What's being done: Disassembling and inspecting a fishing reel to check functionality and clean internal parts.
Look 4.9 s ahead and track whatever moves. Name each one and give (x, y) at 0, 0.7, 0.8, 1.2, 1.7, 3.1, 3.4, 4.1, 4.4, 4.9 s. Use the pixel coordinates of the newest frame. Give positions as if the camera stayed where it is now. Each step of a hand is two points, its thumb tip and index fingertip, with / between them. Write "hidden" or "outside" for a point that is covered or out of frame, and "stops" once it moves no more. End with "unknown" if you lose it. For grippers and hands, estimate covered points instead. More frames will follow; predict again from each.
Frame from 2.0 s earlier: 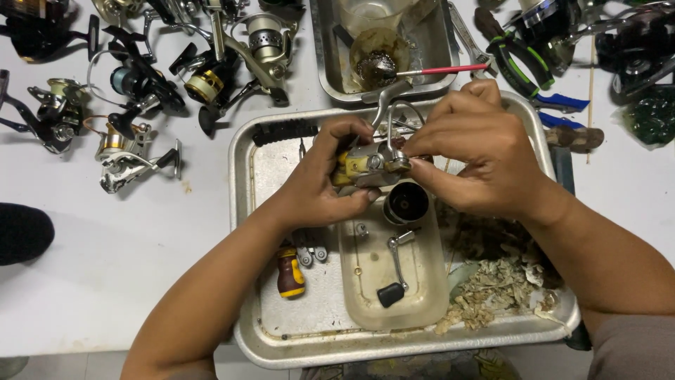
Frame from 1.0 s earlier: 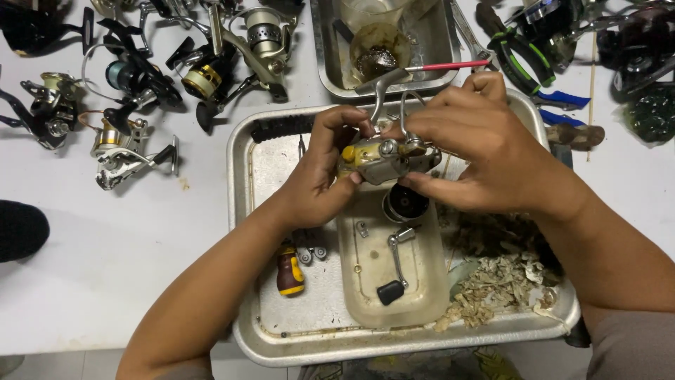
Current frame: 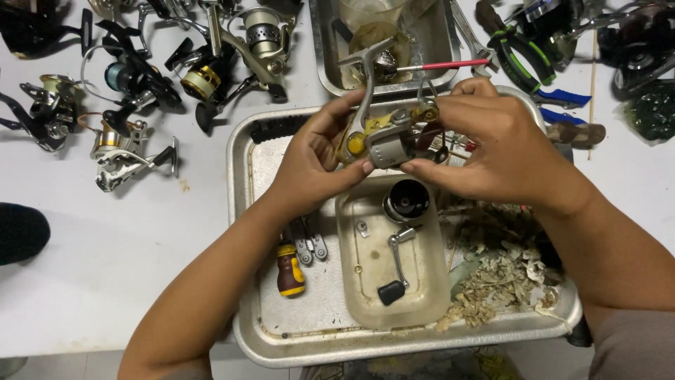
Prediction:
silver reel body with yellow cap: (356, 140) (354, 153) (355, 154) (349, 142) (329, 122) (342, 139) (352, 145) (355, 146) stops
silver reel rotor with bail wire: (393, 142) (387, 157) (389, 161) (470, 89) (408, 195) stops
left hand: (372, 166)/(365, 95) (377, 187)/(366, 120) (380, 192)/(372, 125) (372, 169)/(359, 114) (356, 138)/(326, 92) (374, 160)/(348, 105) (384, 166)/(361, 115) (382, 170)/(323, 93) (382, 169)/(323, 99) (380, 172)/(328, 103)
right hand: (407, 168)/(436, 148) (406, 202)/(401, 130) (404, 192)/(401, 134) (470, 122)/(486, 63) (420, 216)/(399, 182) (418, 138)/(420, 111) (394, 142)/(392, 130) (390, 141)/(397, 125) (394, 136)/(398, 127) (396, 138)/(399, 131)

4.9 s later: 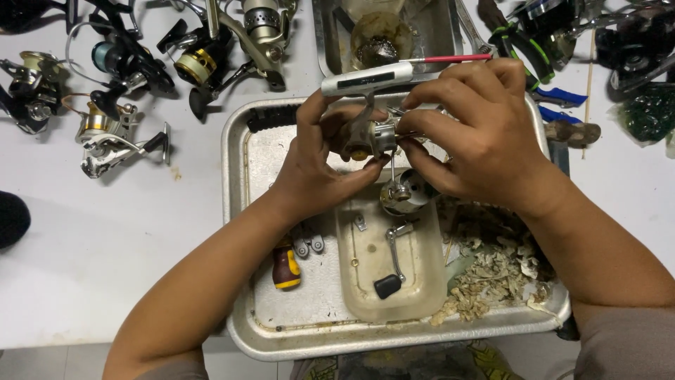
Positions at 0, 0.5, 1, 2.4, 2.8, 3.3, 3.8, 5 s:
silver reel body with yellow cap: (362, 138) (364, 138) (364, 138) (357, 135) (325, 106) stops
left hand: (383, 165)/(335, 90) (385, 170)/(344, 93) (384, 170)/(340, 93) (382, 161)/(341, 83) (357, 122)/(300, 56) (355, 119)/(299, 54) (354, 120)/(299, 53) (358, 125)/(305, 57)
right hand: (401, 130)/(405, 122) (402, 138)/(407, 124) (402, 137)/(406, 128) (416, 132)/(418, 97) (426, 126)/(434, 45) (437, 216)/(410, 79) (426, 221)/(379, 106) (459, 207)/(402, 171)

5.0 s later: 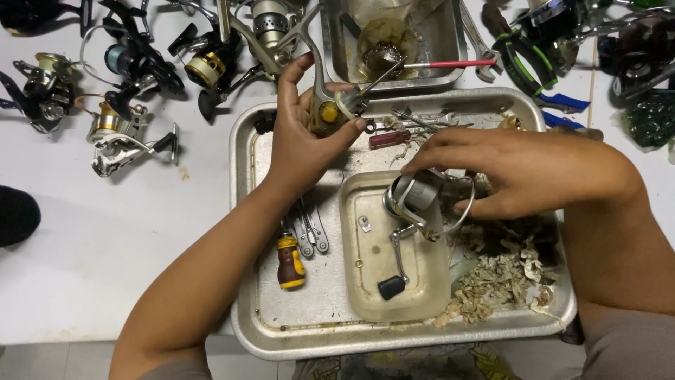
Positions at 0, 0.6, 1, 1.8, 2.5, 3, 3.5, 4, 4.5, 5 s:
silver reel body with yellow cap: (330, 109) (336, 114) (361, 136) (370, 147) (373, 148) stops
left hand: (363, 128)/(311, 61) (366, 133)/(321, 65) (388, 163)/(353, 87) (396, 175)/(369, 98) (399, 177)/(375, 94) (397, 178)/(374, 92) (397, 179)/(375, 93) (400, 182)/(377, 94) (398, 179)/(372, 92) (399, 184)/(372, 93)
right hand: (461, 209)/(405, 173) (479, 237)/(431, 144) (401, 144)/(403, 116) (408, 146)/(418, 131) (408, 142)/(417, 134) (407, 143)/(418, 131) (408, 147)/(421, 131) (411, 145)/(423, 138) (408, 149)/(421, 132) (410, 140)/(423, 134)

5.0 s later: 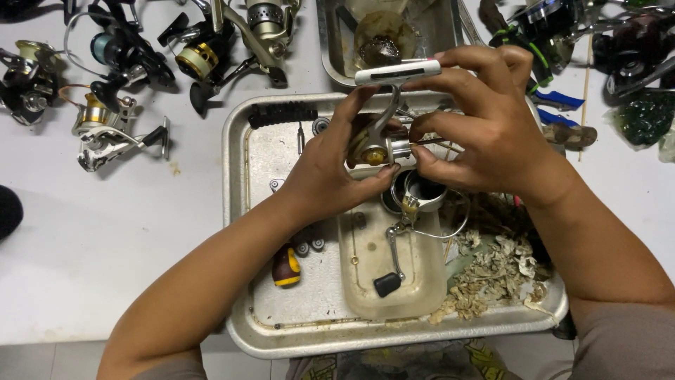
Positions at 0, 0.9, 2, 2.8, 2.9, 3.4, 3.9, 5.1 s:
silver reel body with yellow cap: (374, 147) (334, 110) (332, 106) (346, 120) (347, 120) (346, 122) (345, 122) (355, 137)
silver reel rotor with bail wire: (425, 190) (418, 191) (506, 63) (446, 88) (440, 90) (436, 94) (442, 91) (399, 133)
left hand: (397, 181)/(371, 87) (364, 127)/(314, 50) (364, 127)/(317, 54) (375, 147)/(334, 59) (376, 147)/(332, 59) (373, 149)/(332, 57) (375, 149)/(333, 57) (384, 175)/(353, 67)
right hand: (410, 136)/(423, 129) (434, 224)/(381, 209) (556, 30)/(513, 39) (459, 105)/(468, 63) (454, 108)/(473, 73) (445, 116)/(457, 96) (453, 112)/(463, 90) (410, 162)/(430, 95)

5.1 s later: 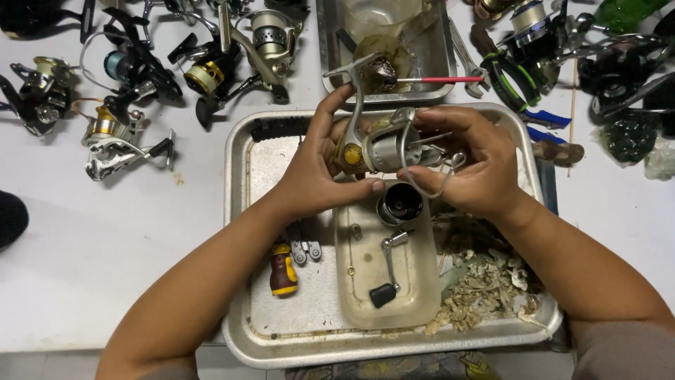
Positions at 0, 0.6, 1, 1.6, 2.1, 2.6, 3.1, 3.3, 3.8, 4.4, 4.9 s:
silver reel body with yellow cap: (352, 151) (354, 166) (354, 170) (351, 167) (356, 147) (362, 158) (357, 168) stops
silver reel rotor with bail wire: (394, 148) (390, 175) (389, 185) (389, 182) (382, 171) (385, 183) (387, 182) (384, 181) stops
left hand: (380, 188)/(351, 86) (374, 213)/(376, 109) (372, 218)/(390, 124) (371, 206)/(384, 136) (359, 164)/(381, 128) (361, 160)/(388, 142) (354, 216)/(386, 134) (371, 214)/(381, 128) (376, 214)/(384, 126) (379, 210)/(383, 120) (380, 216)/(387, 114)
right hand: (405, 176)/(423, 113) (397, 212)/(410, 143) (396, 219)/(409, 159) (391, 224)/(402, 169) (403, 206)/(423, 135) (396, 213)/(417, 114) (390, 213)/(403, 141) (391, 209)/(391, 152) (398, 204)/(391, 145) stops

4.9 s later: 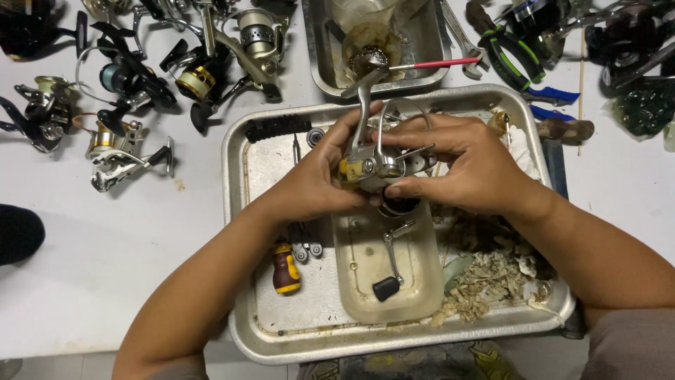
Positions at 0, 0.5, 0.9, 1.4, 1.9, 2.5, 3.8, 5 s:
silver reel body with yellow cap: (348, 163) (357, 155) (359, 155) (354, 151) (347, 153) (351, 155) stops
silver reel rotor with bail wire: (379, 168) (391, 152) (393, 152) (388, 151) (379, 156) (381, 161) (380, 158) (386, 157)
left hand: (376, 210)/(377, 104) (366, 178)/(368, 101) (371, 177)/(364, 104) (366, 173)/(359, 99) (357, 172)/(366, 95) (358, 174)/(372, 101) (375, 187)/(372, 99) (379, 185)/(376, 105)
right hand: (395, 192)/(384, 134) (402, 172)/(386, 122) (403, 178)/(385, 121) (397, 178)/(379, 115) (424, 168)/(418, 122) (413, 152)/(427, 138) (415, 149)/(419, 145) (417, 182)/(415, 119)

